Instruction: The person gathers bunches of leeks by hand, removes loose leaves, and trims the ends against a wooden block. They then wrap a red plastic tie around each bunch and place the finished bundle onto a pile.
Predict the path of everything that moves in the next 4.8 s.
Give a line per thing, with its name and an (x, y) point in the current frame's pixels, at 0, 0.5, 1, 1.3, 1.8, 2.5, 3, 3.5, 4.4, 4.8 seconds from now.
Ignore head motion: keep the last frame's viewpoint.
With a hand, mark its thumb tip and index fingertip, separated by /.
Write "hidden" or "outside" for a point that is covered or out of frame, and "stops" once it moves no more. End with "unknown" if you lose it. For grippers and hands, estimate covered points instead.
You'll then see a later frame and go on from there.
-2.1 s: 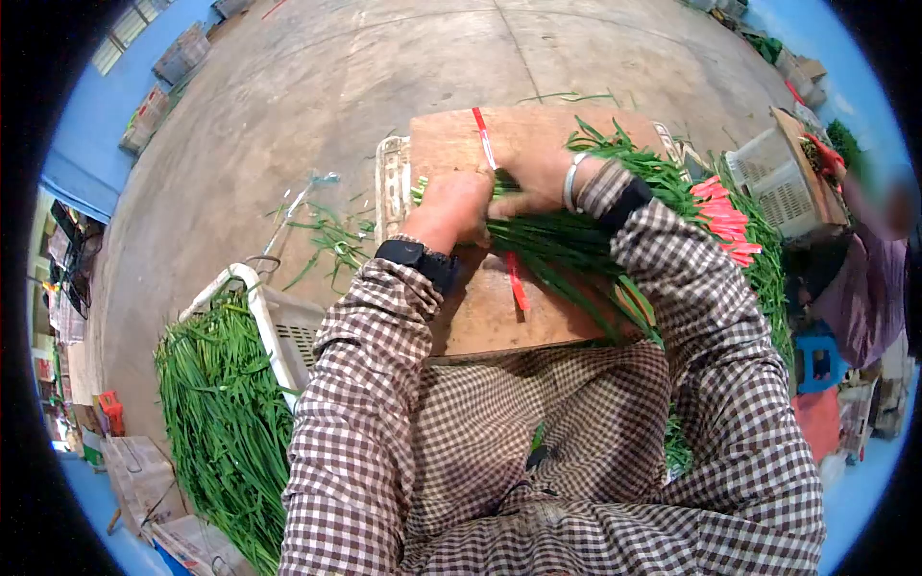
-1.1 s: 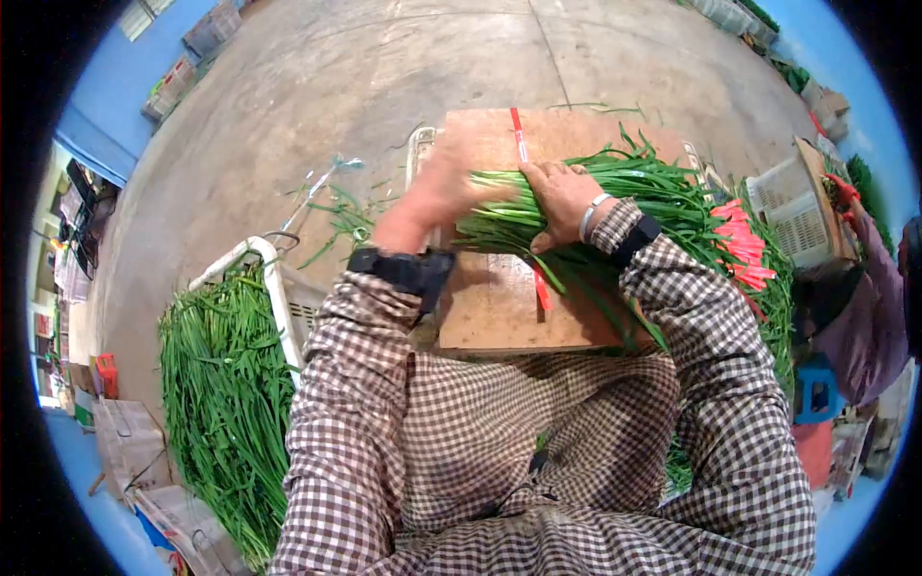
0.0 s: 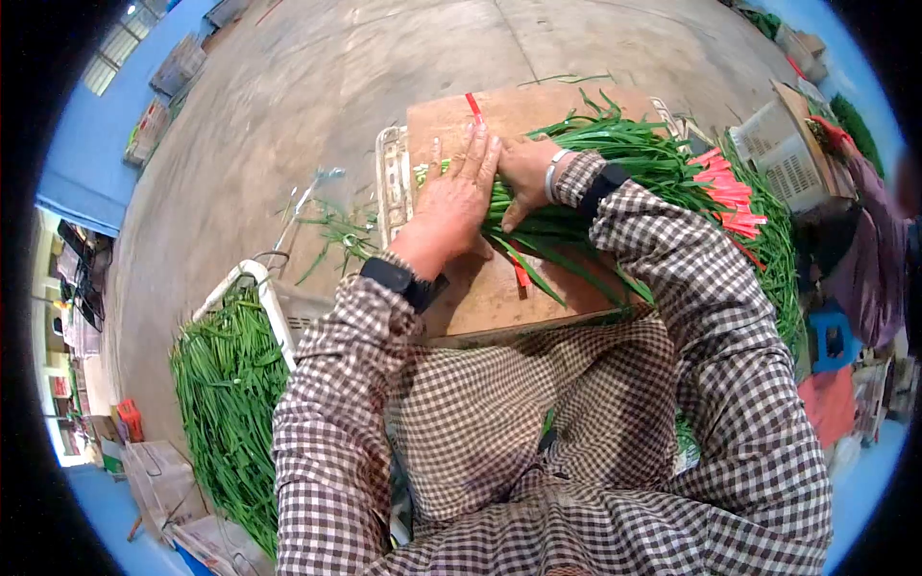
bunch of green leeks: (569, 180) (557, 196) (539, 192) (577, 176) (581, 180) (595, 179) (576, 182) (593, 186) stops
red plastic tie: (514, 256) (514, 256) (484, 138) (511, 247) (489, 165) (508, 194) (491, 207) (512, 230) (509, 215) (494, 184)
left hand: (488, 223)/(489, 129) (480, 216)/(484, 161) (479, 212)/(481, 157) (477, 207)/(476, 166) (483, 214)/(497, 151) (496, 231)/(497, 166) (494, 232)/(484, 190) (504, 241)/(499, 189) (503, 191)/(501, 190) (491, 184)/(490, 190)
right hand: (510, 221)/(492, 147) (491, 161)/(499, 135) (472, 97)/(474, 93) (484, 169)/(481, 163) (527, 267)/(529, 254) (515, 182)/(520, 180) (500, 264)/(505, 255) (502, 186)/(505, 182) (504, 189)/(509, 181) (495, 214)/(502, 195)

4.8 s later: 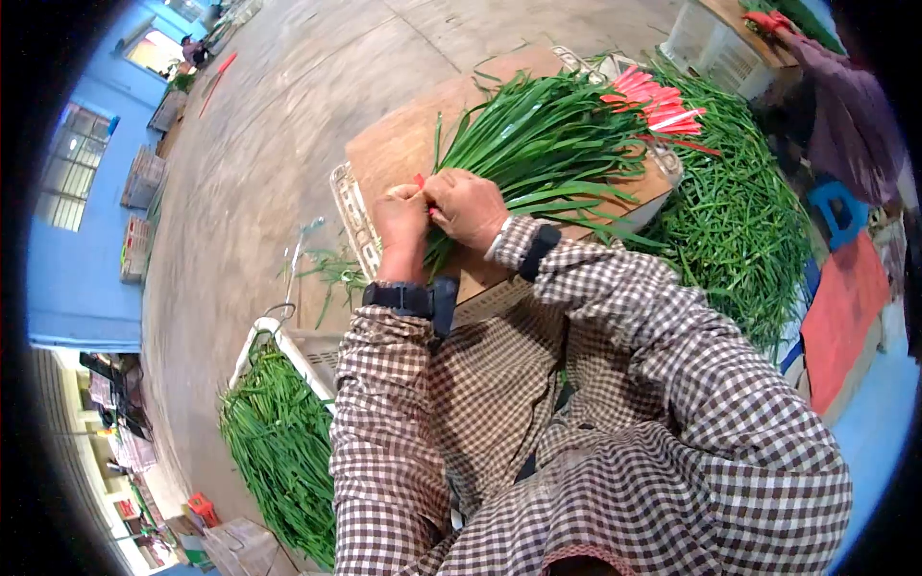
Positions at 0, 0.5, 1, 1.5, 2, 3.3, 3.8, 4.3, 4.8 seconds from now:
red plastic tie: (422, 184) (411, 184) (426, 209) (449, 209) (447, 207) (462, 211) (455, 220) (464, 227) (507, 210)
left hand: (426, 184)/(427, 190) (418, 179)/(418, 184) (410, 188)/(411, 190) (424, 203)/(427, 203) (476, 225)/(473, 216) (446, 226)/(441, 228) (453, 224)/(442, 221) (445, 219)/(434, 220) (373, 245)/(367, 237)
right hand: (432, 209)/(430, 192) (423, 204)/(425, 193) (440, 211)/(442, 202) (437, 165)/(443, 164) (430, 181)/(428, 172) (447, 186)/(448, 181) (447, 184)/(459, 169) (448, 202)/(450, 196) (457, 225)/(414, 200)

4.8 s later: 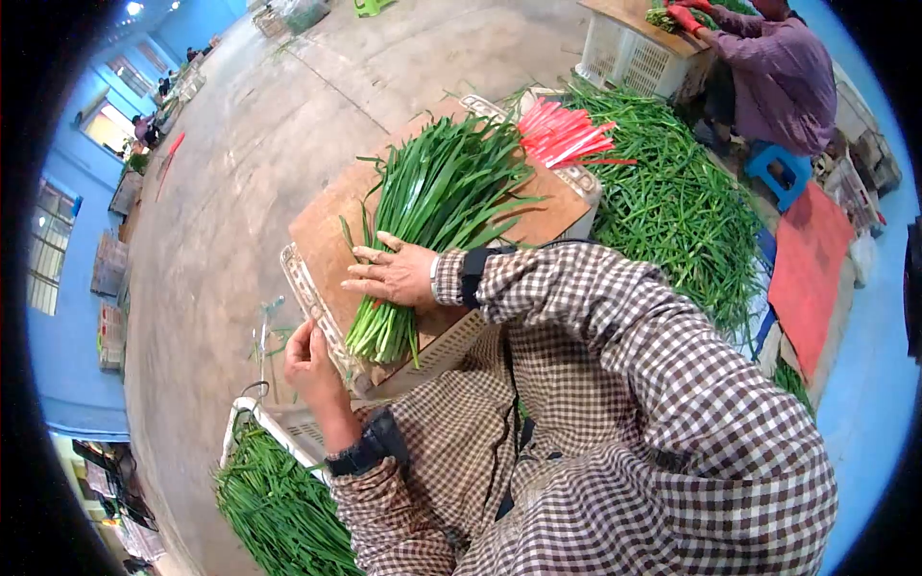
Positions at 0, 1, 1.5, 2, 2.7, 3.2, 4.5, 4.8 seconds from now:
bunch of green leeks: (428, 213) (492, 291) (728, 317) (815, 331) (815, 331) (815, 331) (815, 331) hidden
red plastic tie: (427, 274) (522, 218) (795, 296) (825, 369) (825, 369) (825, 369) hidden hidden
red plastic tie: hidden hidden hidden hidden hidden hidden (563, 229) (478, 244)
left hand: (317, 324)/(312, 318) (476, 327)/(461, 277) (738, 321)/(754, 268) (698, 301)/(691, 273) (566, 323)/(550, 298) (509, 330)/(500, 311) (505, 280)/(510, 275) (481, 365)/(502, 365)
right hand: (392, 292)/(347, 277) (575, 231)/(553, 185) (791, 325)/(781, 299) (765, 372)/(769, 374) (631, 284)/(628, 292) (611, 147)/(610, 155) (606, 106)/(595, 109) (481, 118)/(469, 123)

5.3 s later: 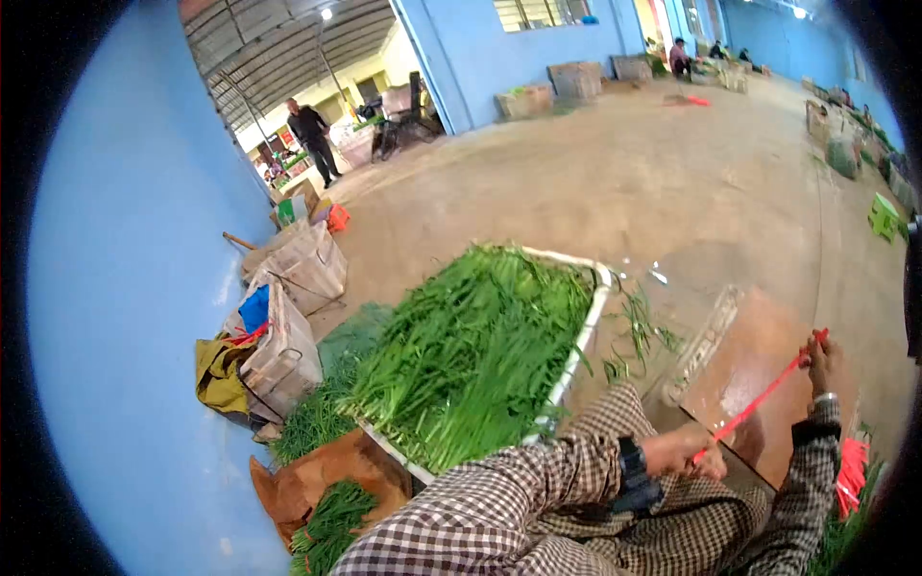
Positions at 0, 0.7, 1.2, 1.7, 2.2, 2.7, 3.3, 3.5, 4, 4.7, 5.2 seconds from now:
red plastic tie: (759, 399) (782, 352) (764, 354) stops
handful of green leeks: hidden hidden hidden (492, 412) (491, 414) (497, 414) (487, 404) (479, 409) (470, 419) (567, 354) (573, 358)
left hand: (714, 439)/(715, 457) (767, 376)/(764, 397) (457, 389)/(431, 379) (506, 462)/(456, 438) (495, 465)/(465, 437) (488, 461)/(466, 430) (460, 426)/(450, 403) (462, 425)/(468, 423) (463, 383)/(485, 389) (470, 334)/(508, 355) (497, 385)/(479, 370)
right hand: (812, 335)/(814, 330) (766, 382)/(769, 370) (803, 382)/(806, 364) (722, 432)/(722, 423) (670, 433)/(671, 422) (674, 433)/(673, 424) (606, 440)/(604, 416) (515, 442)/(495, 404) (469, 421)/(451, 382) (553, 344)/(562, 321) (560, 351)/(565, 336)

